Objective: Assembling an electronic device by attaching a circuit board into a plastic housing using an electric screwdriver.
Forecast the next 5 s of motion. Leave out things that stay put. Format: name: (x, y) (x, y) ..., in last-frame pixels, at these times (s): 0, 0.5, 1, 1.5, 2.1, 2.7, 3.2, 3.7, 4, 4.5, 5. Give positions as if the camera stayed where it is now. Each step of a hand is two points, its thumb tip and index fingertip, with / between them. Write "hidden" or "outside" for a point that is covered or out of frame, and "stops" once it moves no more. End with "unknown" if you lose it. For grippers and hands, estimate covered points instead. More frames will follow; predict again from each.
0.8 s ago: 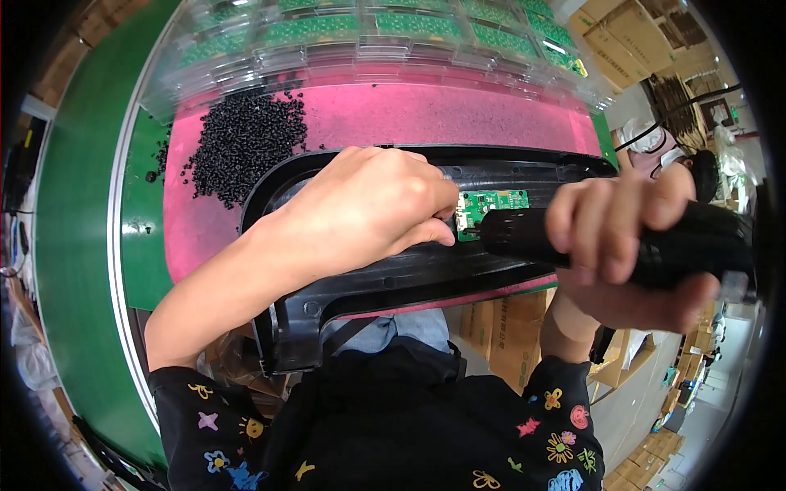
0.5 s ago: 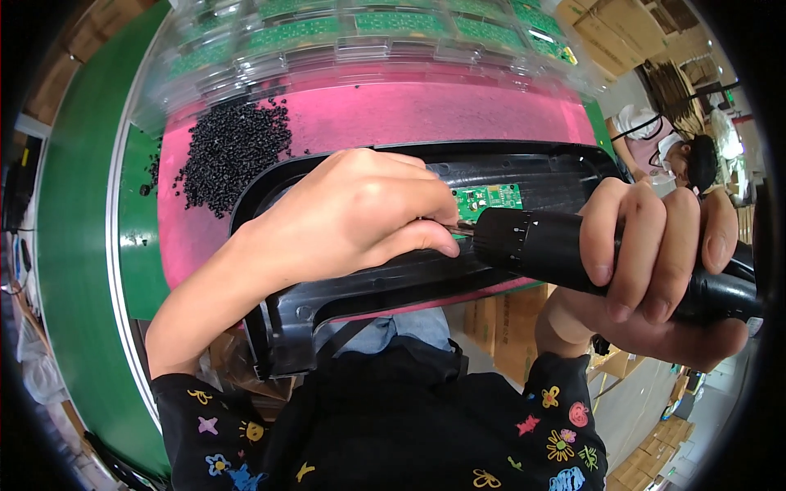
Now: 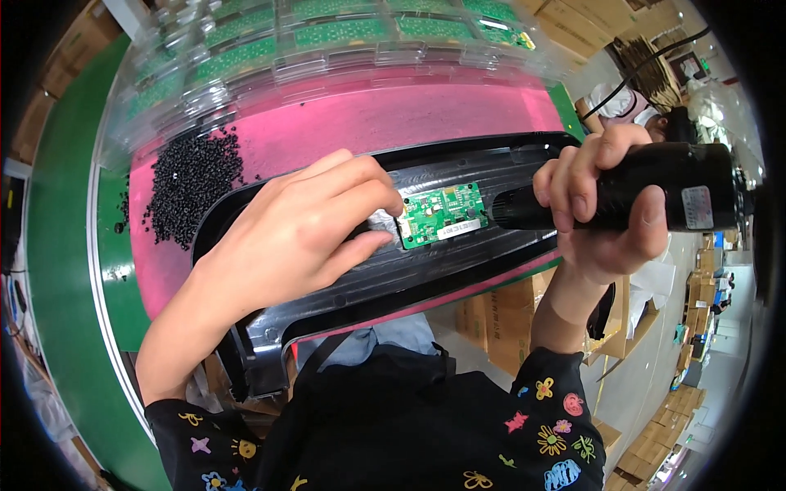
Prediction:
black electric screwdriver: (620, 190) (604, 183) (598, 175) (550, 117) (509, 81) stops
black plastic housing with circuit board: (399, 239) (399, 239) (399, 239) (391, 230) (420, 236) (44, 315) (66, 365) stops
black plastic housing: hidden hidden hidden hidden hidden (594, 273) (600, 212) (417, 214) (418, 220) (399, 232) (398, 231)
green circuit board: hidden hidden hidden hidden hidden hidden hidden (514, 33) (505, 30) (518, 29) (490, 129)
left hand: (374, 242)/(386, 209) (370, 238)/(381, 212) (369, 233)/(380, 210) (286, 207)/(287, 169) (238, 256)/(226, 256) (80, 397)/(72, 379) (76, 336)/(75, 326) (321, 192)/(327, 153) (323, 190)/(330, 172) (293, 193)/(294, 171) (408, 201)/(463, 121)
right hand: (667, 199)/(598, 144) (665, 193)/(608, 137) (639, 178)/(589, 134) (589, 69)/(578, 76) (651, 194)/(666, 194) (595, 243)/(604, 240) (613, 268)/(623, 261) (502, 170)/(498, 147) (514, 34)/(503, 9) (527, 23)/(525, 16) (516, 154)/(539, 70)

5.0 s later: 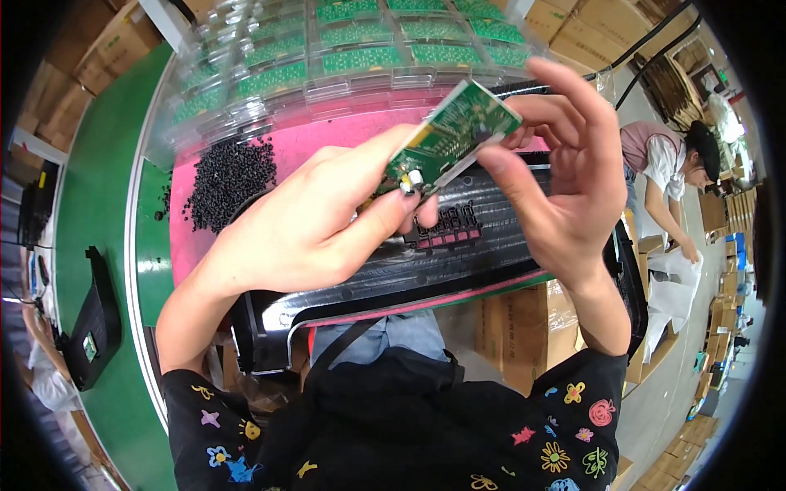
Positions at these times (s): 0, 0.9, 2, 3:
black electric screwdriver: (528, 93) (528, 93) (528, 93) (487, 69)
green circuit board: (452, 137) (441, 224) (423, 210) (416, 205)
left hand: (403, 199)/(449, 136) (388, 257)/(407, 206) (380, 243)/(392, 190) (255, 141)/(257, 145)
right hand: (492, 160)/(507, 88) (481, 248)/(481, 198) (471, 236)/(466, 186) (532, 46)/(547, 35)

